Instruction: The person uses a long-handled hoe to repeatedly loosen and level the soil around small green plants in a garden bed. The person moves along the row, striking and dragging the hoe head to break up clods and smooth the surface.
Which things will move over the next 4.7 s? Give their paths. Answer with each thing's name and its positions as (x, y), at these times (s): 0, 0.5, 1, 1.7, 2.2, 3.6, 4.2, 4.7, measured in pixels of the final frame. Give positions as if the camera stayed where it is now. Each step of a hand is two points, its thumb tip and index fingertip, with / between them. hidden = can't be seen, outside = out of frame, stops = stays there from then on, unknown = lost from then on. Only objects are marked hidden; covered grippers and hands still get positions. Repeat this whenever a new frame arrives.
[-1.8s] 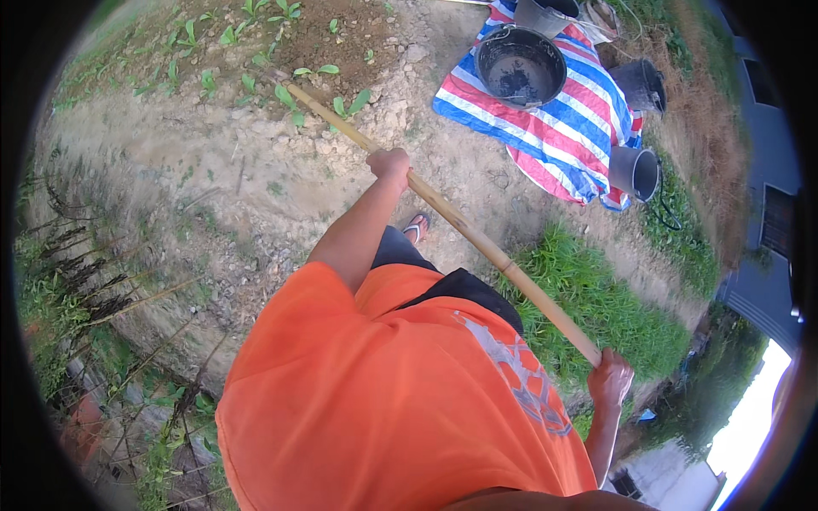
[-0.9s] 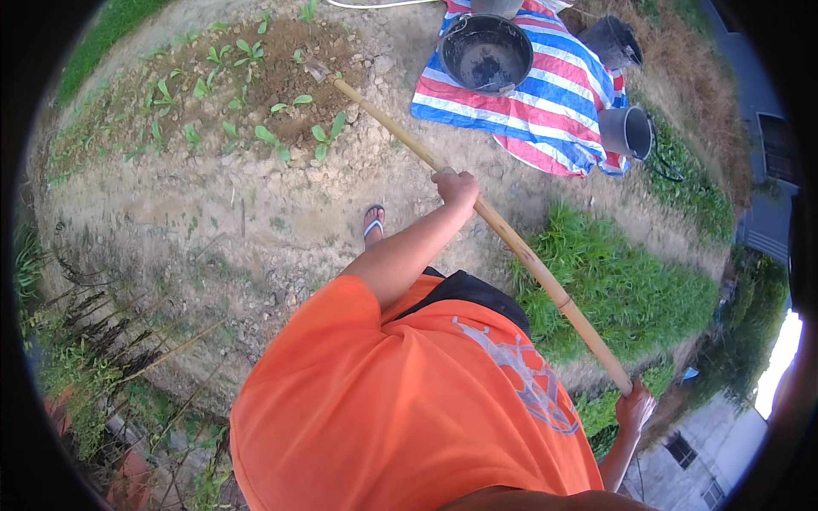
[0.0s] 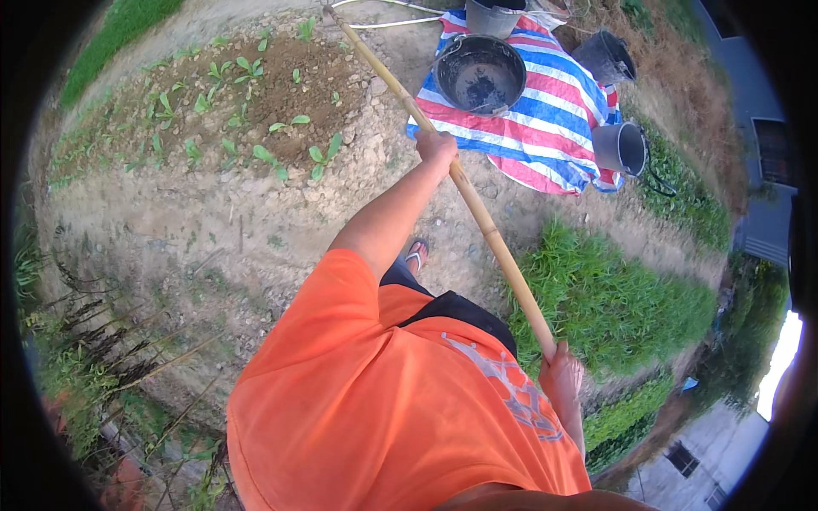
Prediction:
long bamboo-handled hoe: (454, 170) (406, 170) (397, 154) (388, 160) (355, 112) (345, 119) stops
left hand: (445, 134)/(431, 136) (413, 148)/(398, 149) (405, 133)/(388, 132) (393, 138)/(375, 135) (360, 79)/(345, 83) (346, 93)/(341, 97) (353, 98)/(342, 101) (348, 94)/(333, 96)
right hand: (549, 358)/(559, 352) (489, 355)/(499, 345) (466, 349)/(484, 345) (460, 326)/(475, 320) (459, 304)/(475, 293) (436, 245)/(441, 234) (449, 258)/(458, 245) (450, 259)/(456, 244)

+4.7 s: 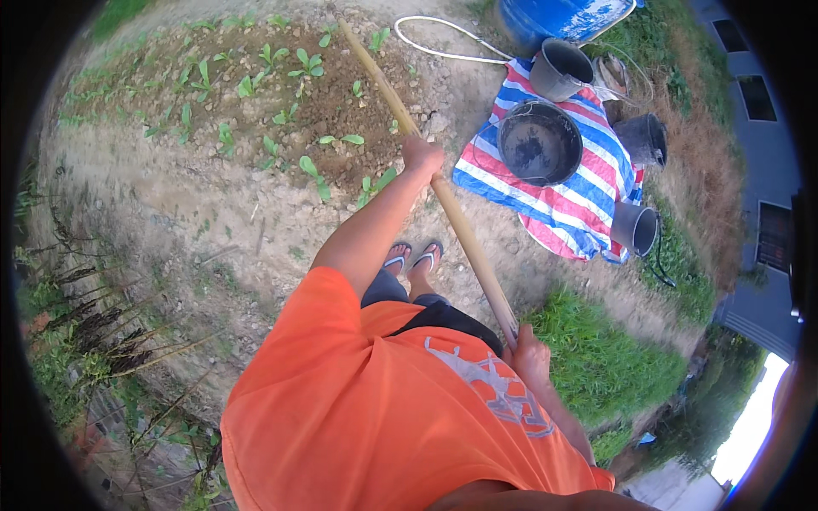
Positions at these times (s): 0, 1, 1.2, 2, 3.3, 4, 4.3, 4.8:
long bamboo-handled hoe: (438, 181) (414, 181) (413, 170) (410, 180) (413, 217) stops
left hand: (436, 149)/(417, 143) (408, 150)/(397, 147) (405, 135)/(400, 133) (416, 153)/(402, 154) (393, 177)/(392, 180) (392, 177)/(389, 179) (388, 166)/(384, 168) (387, 169)/(385, 170)
right hand: (511, 347)/(520, 338) (493, 324)/(500, 314) (485, 310)/(493, 300) (503, 330)/(511, 321) (549, 377)/(554, 372) (540, 363)/(542, 359) (535, 359)/(539, 357) (526, 356)/(530, 354)

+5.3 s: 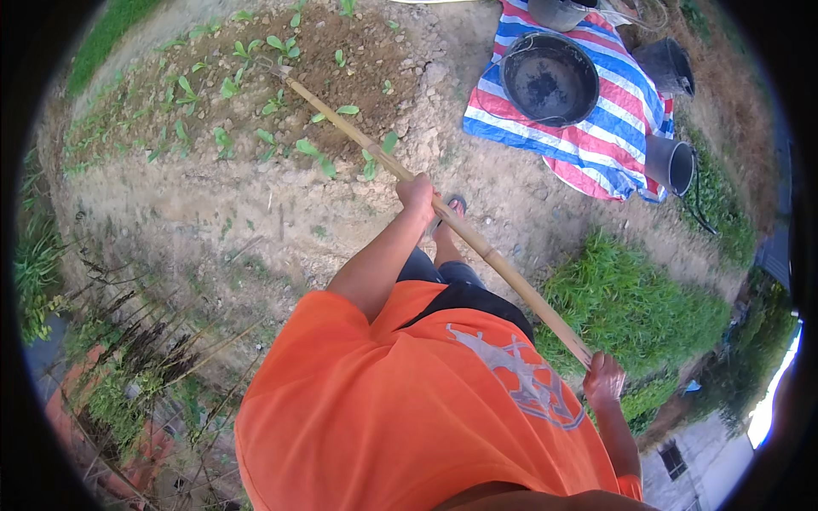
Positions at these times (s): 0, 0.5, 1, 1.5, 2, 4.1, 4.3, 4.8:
long bamboo-handled hoe: (436, 204) (419, 195) (460, 214) (491, 233) (487, 219) (485, 227) (450, 215) (470, 202)
left hand: (426, 177)/(423, 181) (381, 147)/(379, 148) (456, 193)/(454, 194) (502, 220)/(498, 229) (485, 194)/(481, 201) (493, 211)/(489, 216) (442, 190)/(439, 195) (489, 199)/(489, 201)
right hand: (595, 364)/(598, 361) (562, 331)/(565, 325) (620, 376)/(623, 373) (650, 400)/(652, 397) (639, 375)/(641, 372) (644, 414)/(647, 413) (611, 389)/(614, 388) (648, 401)/(651, 401)

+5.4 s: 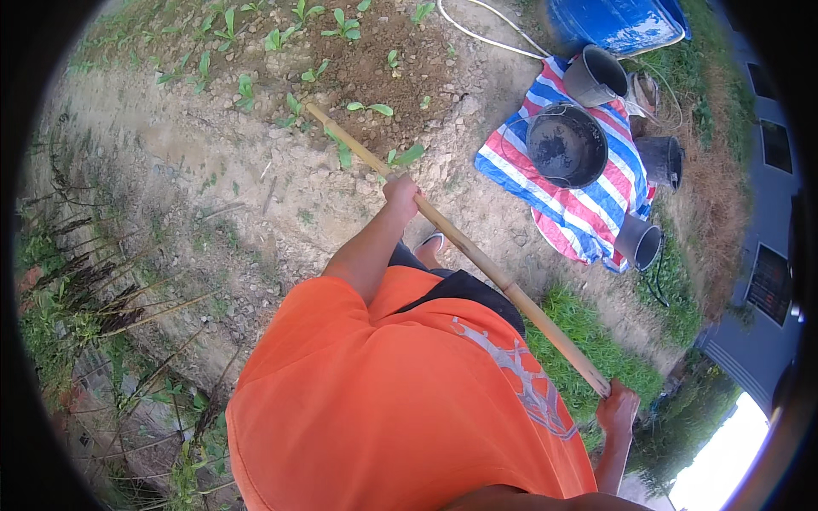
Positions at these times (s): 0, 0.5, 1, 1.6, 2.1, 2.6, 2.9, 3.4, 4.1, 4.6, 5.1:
long bamboo-handled hoe: (450, 231) (440, 236) (429, 241) (430, 230) (439, 230) (435, 237) (433, 241) (427, 235) (433, 242) (446, 245) (469, 246)
left hand: (409, 175)/(405, 174) (401, 176)/(397, 176) (400, 184)/(397, 184) (400, 169)/(397, 169) (414, 177)/(411, 177) (416, 189)/(410, 188) (413, 189)/(410, 189) (401, 177)/(397, 178) (395, 184)/(392, 185) (410, 190)/(407, 190) (435, 194)/(433, 201)
right hand: (608, 395)/(610, 394) (581, 402)/(583, 400) (549, 413)/(554, 409) (542, 407)/(545, 403) (546, 411)/(549, 406) (536, 418)/(538, 414) (533, 420)/(535, 417) (538, 409)/(541, 406) (561, 398)/(563, 396) (572, 398)/(574, 397) (604, 394)/(607, 393)

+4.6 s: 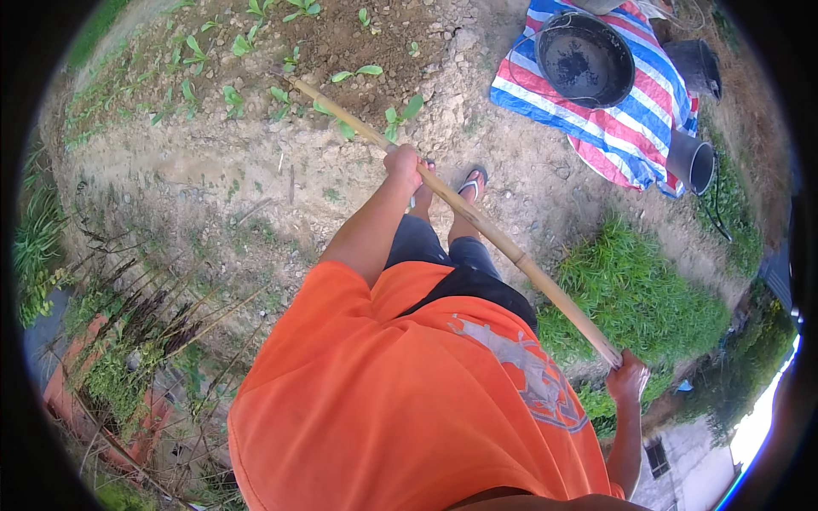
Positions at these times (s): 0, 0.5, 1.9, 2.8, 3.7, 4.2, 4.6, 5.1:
long bamboo-handled hoe: (455, 202) (481, 198) (500, 146) (488, 134) (473, 185) (521, 177) (530, 171) (521, 155)
left hand: (411, 148)/(408, 149) (437, 146)/(436, 154) (472, 117)/(467, 116) (457, 94)/(455, 96) (406, 142)/(405, 144) (436, 140)/(434, 143) (456, 144)/(453, 145) (453, 131)/(453, 131)
right hand: (620, 364)/(623, 364) (657, 359)/(660, 360) (733, 335)/(733, 337) (710, 366)/(712, 371) (693, 303)/(693, 304) (699, 262)/(699, 259) (704, 245)/(705, 242) (712, 233)/(713, 229)

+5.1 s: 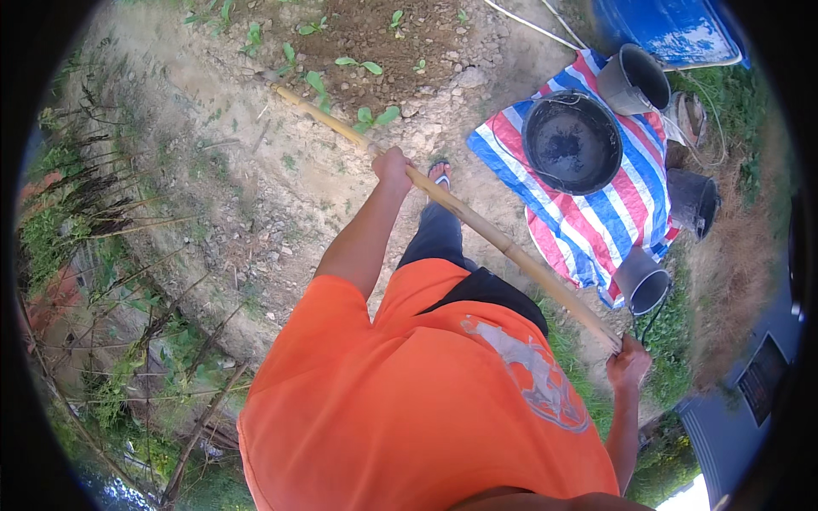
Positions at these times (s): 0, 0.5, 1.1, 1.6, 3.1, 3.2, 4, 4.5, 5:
long bamboo-handled hoe: (445, 199) (452, 171) (497, 159) (522, 159) (454, 160) (465, 161) (477, 122) (498, 139) (397, 114)
left hand: (400, 153)/(400, 153) (412, 132)/(412, 134) (444, 121)/(443, 123) (483, 127)/(482, 129) (412, 126)/(410, 128) (417, 127)/(415, 129) (434, 82)/(428, 86) (482, 108)/(467, 118) (364, 63)/(358, 70)
right hand: (619, 352)/(622, 348) (655, 323)/(658, 321) (688, 294)/(690, 290) (714, 295)/(717, 292) (663, 310)/(667, 307) (671, 309)/(674, 306) (680, 337)/(682, 328) (692, 368)/(692, 360) (574, 311)/(581, 303)

